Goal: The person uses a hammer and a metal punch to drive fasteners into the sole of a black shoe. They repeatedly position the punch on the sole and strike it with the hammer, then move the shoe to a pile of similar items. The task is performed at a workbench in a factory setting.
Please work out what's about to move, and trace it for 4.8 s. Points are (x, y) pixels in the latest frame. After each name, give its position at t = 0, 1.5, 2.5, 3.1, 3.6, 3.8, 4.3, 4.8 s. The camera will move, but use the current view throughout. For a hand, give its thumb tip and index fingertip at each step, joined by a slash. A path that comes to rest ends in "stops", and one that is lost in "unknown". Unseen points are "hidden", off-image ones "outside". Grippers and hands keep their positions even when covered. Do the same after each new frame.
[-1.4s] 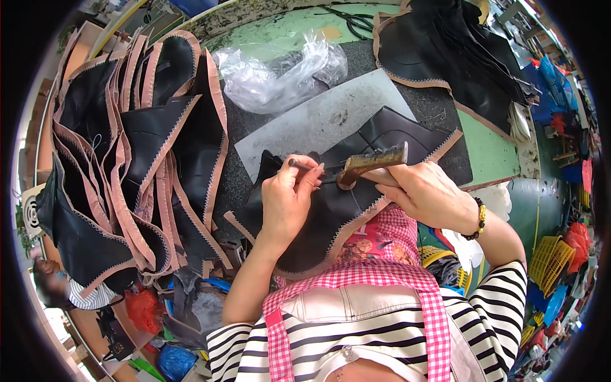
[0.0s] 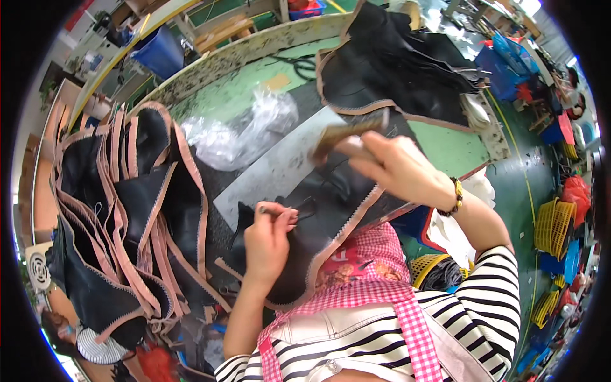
wooden-handled hammer: (353, 141) (367, 212) (364, 172) (370, 175) (351, 182) (350, 183) (366, 182) (396, 127)
metal punch: (270, 212) (308, 182) (297, 181) (291, 186) (285, 191) (285, 190) (289, 193) (294, 195)
black shoe upper with pink trim: (320, 215) (93, 285) stops
black shoe upper with pink trim: (377, 72) (340, 195) (327, 218) (332, 216) (318, 222) (318, 223) (321, 221) (320, 214)
left hand: (287, 215)/(284, 214) (318, 189)/(314, 189) (313, 182)/(311, 184) (320, 183)/(317, 181) (299, 189)/(296, 190) (299, 189)/(297, 191) (308, 191)/(303, 190) (305, 193)/(300, 192)
right hand: (360, 166)/(372, 155) (364, 235)/(348, 217) (369, 192)/(383, 181) (377, 184)/(381, 168) (362, 202)/(373, 189) (361, 202)/(373, 190) (362, 190)/(361, 173) (374, 182)/(372, 164)

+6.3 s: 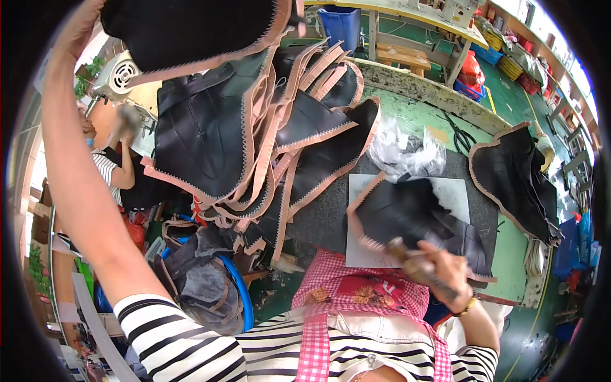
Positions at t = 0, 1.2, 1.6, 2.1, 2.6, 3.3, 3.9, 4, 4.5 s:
wooden-handled hammer: (418, 267) (461, 255) (464, 254) (474, 248) (485, 239) (459, 245) (514, 230) (476, 233) (513, 229)
black shoe upper with pink trim: (196, 29) (302, 140) stops
black shoe upper with pink trim: (420, 224) (429, 247) (430, 245) (430, 247) (430, 245) (421, 241) (427, 240) stops
left hand: outside (438, 223)/(435, 222) (438, 225)/(434, 224) (436, 222)/(434, 223) (436, 227)/(434, 226) (427, 217)/(425, 216) (428, 223)/(427, 220) stops
right hand: (425, 264)/(427, 244) (453, 268)/(452, 252) (458, 267)/(458, 254) (467, 262)/(471, 254) (480, 256)/(485, 251) (452, 261)/(462, 261) (472, 251)/(478, 245) (468, 252)/(474, 245) (484, 248)/(490, 236)

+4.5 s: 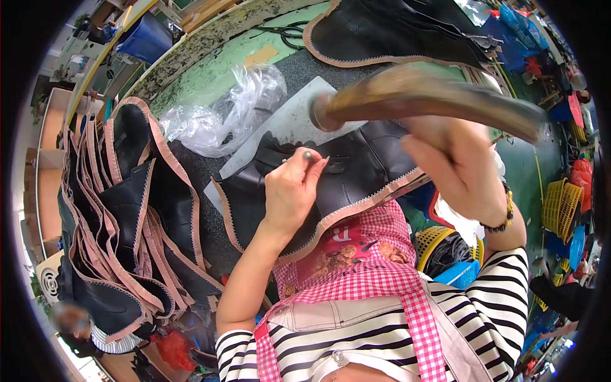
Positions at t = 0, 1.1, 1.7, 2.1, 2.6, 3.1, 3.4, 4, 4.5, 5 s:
wooden-handled hammer: (425, 102) (381, 105) stops
metal punch: (309, 157) hidden hidden hidden hidden (261, 186) (260, 193) (250, 200) (256, 198) (254, 186)
black shoe upper with pink trim: (332, 181) (57, 242) (82, 274) (90, 287) stops
black shoe upper with pink trim: hidden hidden hidden hidden (307, 37) (307, 37) (307, 37) (307, 37) (307, 37) (286, 47)
stack of black shoe uppers: (396, 32) (400, 16) (384, 18) outside (300, 31) stops
brown cardboard sheet: (456, 119) (456, 119) (456, 119) (456, 119) (455, 123) (491, 105) (476, 15) (473, 6) outside outside
left hand: (323, 158)/(317, 158) (37, 270)/(34, 267) (63, 284)/(51, 272) (94, 308)/(91, 313) (207, 239)/(201, 239) (278, 183)/(271, 185) (259, 189)/(256, 193) (260, 194)/(257, 199) (263, 192)/(261, 196) (268, 179)/(264, 183)
right hand: (396, 160)/(397, 133) (426, 35)/(436, 13) (375, 23)/(386, 1) outside (447, 91)/(462, 87) (512, 109)/(510, 106) (485, 12)/(481, 5) outside (452, 4)/outside (280, 77)/(272, 64)

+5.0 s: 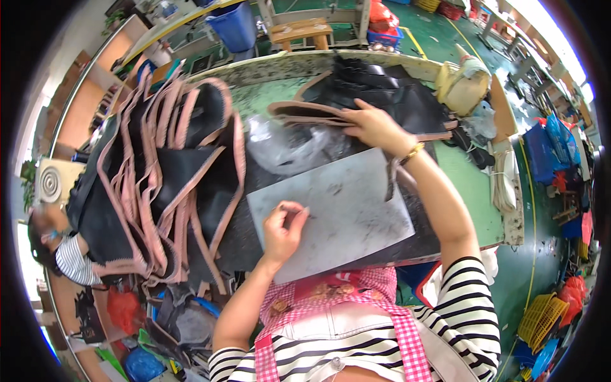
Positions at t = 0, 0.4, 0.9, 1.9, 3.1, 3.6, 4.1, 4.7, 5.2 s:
wooden-handled hammer: (399, 176) (399, 176) (399, 176) (454, 191) (376, 240) (341, 244) (342, 242) (344, 232) (365, 189)
metal punch: (291, 211) (298, 209) (222, 274) (296, 229) (311, 232) (280, 238) (286, 235) (285, 233) (281, 240)
black shoe upper with pink trim: (358, 107) (344, 103) (323, 238) (327, 247) (323, 256) (314, 259) (317, 260) (318, 256) (323, 244)
left hand: (305, 210)/(301, 212) (306, 209)/(303, 209) (234, 273)/(229, 264) (310, 233)/(306, 232) (314, 236)/(311, 230) (292, 240)/(292, 239) (298, 237)/(295, 237) (296, 236)/(296, 236) (297, 245)/(293, 239)
right hand: (345, 132)/(343, 118) (365, 111)/(370, 120) (317, 283)/(300, 265) (445, 205)/(442, 193) (366, 256)/(351, 233) (346, 259)/(346, 245) (350, 258)/(345, 246) (349, 251)/(345, 237) (364, 215)/(369, 202)

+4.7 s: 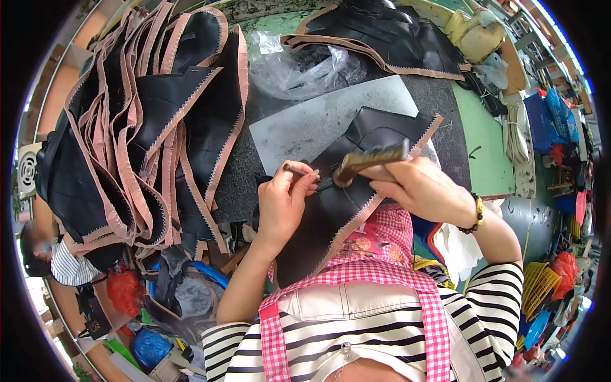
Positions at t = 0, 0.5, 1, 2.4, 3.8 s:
wooden-handled hammer: (373, 163) (408, 113) (387, 21) (400, 166) (443, 131)
metal punch: (297, 171) (293, 178) hidden (136, 249) (353, 136)
black shoe upper with pink trim: (334, 199) (340, 184) (245, 151) (70, 179) (70, 179)
black shoe upper with pink trim: (387, 40) (387, 40) hidden (356, 102) (361, 178)
left hand: (311, 174)/(310, 174) (313, 183)/(307, 176) (147, 210)/(124, 214) (158, 249)/(150, 229) (366, 144)/(364, 141)
right hand: (379, 187)/(372, 171) (396, 144)/(398, 129) (372, 42)/(387, 42) (392, 173)/(381, 150) (424, 163)/(432, 155)

